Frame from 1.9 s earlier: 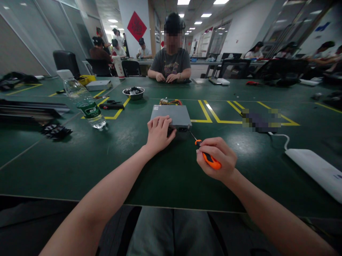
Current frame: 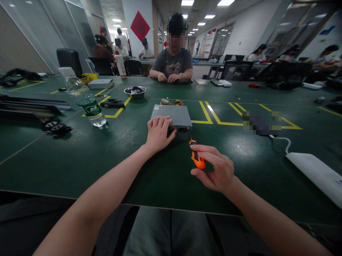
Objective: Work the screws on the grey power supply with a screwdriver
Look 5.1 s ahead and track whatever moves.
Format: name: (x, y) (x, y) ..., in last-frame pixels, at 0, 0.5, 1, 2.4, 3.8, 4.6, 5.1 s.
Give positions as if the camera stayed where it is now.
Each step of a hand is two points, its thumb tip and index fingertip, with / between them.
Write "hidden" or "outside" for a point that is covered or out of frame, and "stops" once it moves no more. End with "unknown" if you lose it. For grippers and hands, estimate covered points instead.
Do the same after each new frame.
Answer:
right hand: (191, 170)/(194, 156) (193, 169)/(194, 154) (188, 170)/(193, 155) (187, 170)/(195, 158) (188, 163)/(189, 155) (189, 165)/(188, 157) (187, 162)/(189, 156)

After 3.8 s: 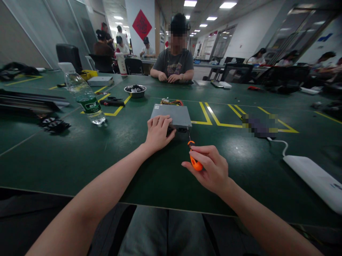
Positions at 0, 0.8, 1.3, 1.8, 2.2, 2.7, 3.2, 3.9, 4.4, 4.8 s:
orange and black screwdriver: (193, 153) (194, 152) (195, 154) (195, 153) (191, 157) (188, 155) (184, 155) (178, 154) stops
right hand: (186, 163)/(189, 155) (188, 165)/(187, 157) (187, 162)/(189, 156) (187, 157)/(190, 152) (188, 162)/(186, 159) (185, 160)/(183, 157) (178, 173)/(177, 161) (178, 177)/(173, 161) (179, 176)/(173, 163) (179, 177)/(177, 162)

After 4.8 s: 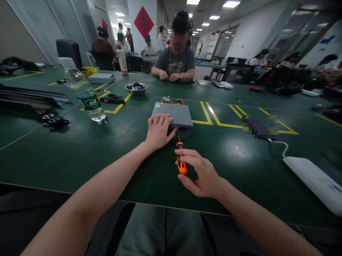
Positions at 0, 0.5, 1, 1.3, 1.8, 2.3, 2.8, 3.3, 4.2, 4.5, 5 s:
orange and black screwdriver: (181, 154) (183, 155) (181, 155) (178, 155) (179, 154) (182, 153) (182, 153) (184, 154) (204, 153) stops
right hand: (180, 176)/(177, 161) (176, 177)/(183, 162) (175, 180)/(178, 163) (175, 177)/(172, 165) (178, 175)/(175, 164) (180, 174)/(180, 161) (181, 173)/(177, 160) (181, 165)/(179, 157) (200, 154)/(201, 155) (200, 154)/(202, 154) (199, 156)/(199, 153)

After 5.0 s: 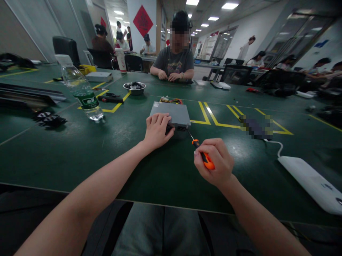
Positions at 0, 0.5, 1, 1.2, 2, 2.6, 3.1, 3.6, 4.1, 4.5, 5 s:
orange and black screwdriver: (201, 151) (192, 151) (190, 150) (187, 149) (190, 150) (189, 149) (186, 149) (187, 151) (186, 151) (188, 152) (189, 152)
right hand: (196, 155)/(196, 152) (188, 167)/(187, 152) (187, 168)/(188, 153) (187, 167)/(183, 154) (186, 168)/(187, 157) (186, 167)/(184, 153) (184, 166)/(182, 153) (183, 168)/(181, 156) (181, 169)/(181, 155) (183, 162)/(183, 153) (184, 161)/(184, 155)

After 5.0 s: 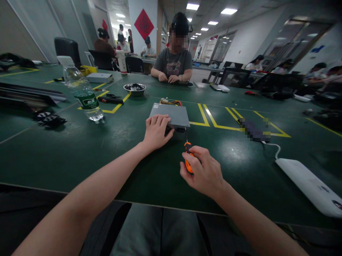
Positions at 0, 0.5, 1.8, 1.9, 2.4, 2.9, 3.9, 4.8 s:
orange and black screwdriver: (189, 154) (193, 154) (179, 156) (178, 156) (179, 156) (177, 154) stops
right hand: (183, 162)/(183, 156) (188, 156)/(191, 156) (173, 166)/(175, 161) (171, 171)/(173, 159) (171, 175)/(173, 159) (174, 175)/(171, 161) stops

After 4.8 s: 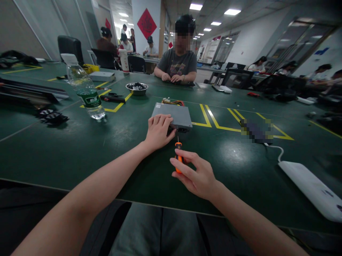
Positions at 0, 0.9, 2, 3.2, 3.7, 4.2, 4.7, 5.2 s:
orange and black screwdriver: (178, 154) (179, 154) (179, 155) (186, 154) (203, 155) (203, 153) (202, 153) (199, 152)
right hand: (175, 173)/(173, 162) (176, 173)/(175, 164) (180, 167)/(173, 161) (182, 159)/(181, 156) (197, 155)/(199, 154) (198, 154)/(200, 152) (198, 153)/(199, 153) (193, 158)/(196, 150)

